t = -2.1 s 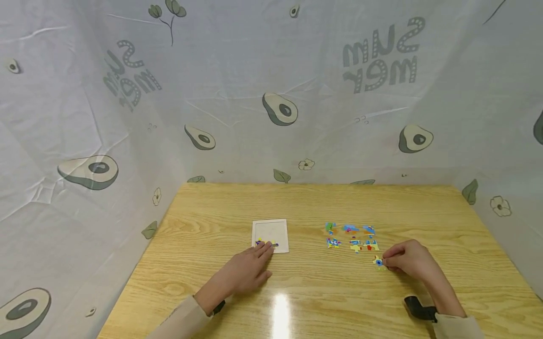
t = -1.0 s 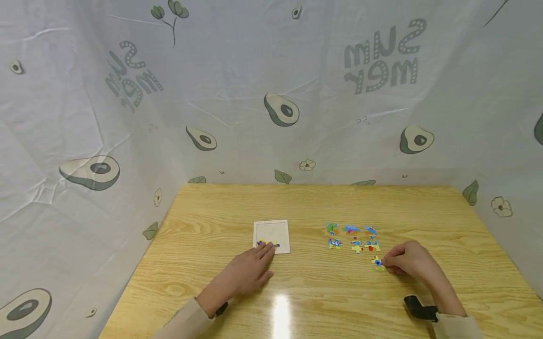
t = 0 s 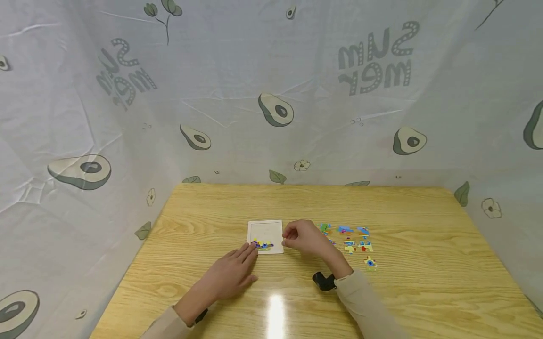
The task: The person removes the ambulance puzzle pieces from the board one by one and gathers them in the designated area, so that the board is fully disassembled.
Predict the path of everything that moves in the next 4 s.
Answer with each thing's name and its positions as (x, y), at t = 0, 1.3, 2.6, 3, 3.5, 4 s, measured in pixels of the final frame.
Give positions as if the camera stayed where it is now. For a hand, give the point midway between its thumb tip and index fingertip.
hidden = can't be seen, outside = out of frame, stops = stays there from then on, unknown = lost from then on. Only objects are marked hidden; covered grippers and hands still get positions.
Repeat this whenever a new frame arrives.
yellow puzzle piece with wheel and dark tab: (266, 245) (265, 246) (265, 246) (265, 246) (281, 237) (318, 233)
right hand: (289, 242) (272, 247) (275, 245) (277, 244) (290, 233) (328, 231)

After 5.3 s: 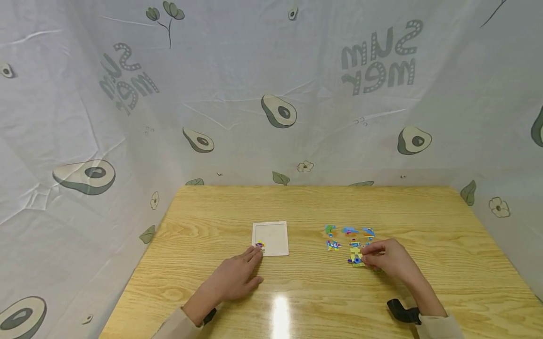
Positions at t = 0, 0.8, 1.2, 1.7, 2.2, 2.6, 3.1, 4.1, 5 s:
right hand: (366, 258) (368, 261) (368, 261) (369, 264) (367, 266) (369, 261) (338, 225) (266, 245) (265, 247)

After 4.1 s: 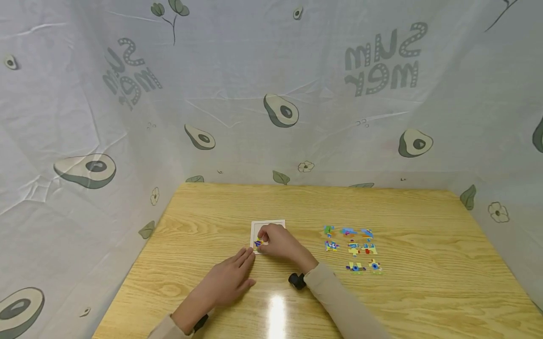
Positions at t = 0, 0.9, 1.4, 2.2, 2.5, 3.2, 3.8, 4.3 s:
yellow and purple puzzle piece: (259, 244) (259, 244) (259, 244) (259, 242) (266, 239) (302, 244) (328, 258) (334, 262)
right hand: (265, 244) (264, 246) (263, 246) (265, 239) (273, 238) (309, 244) (335, 259) (342, 262)

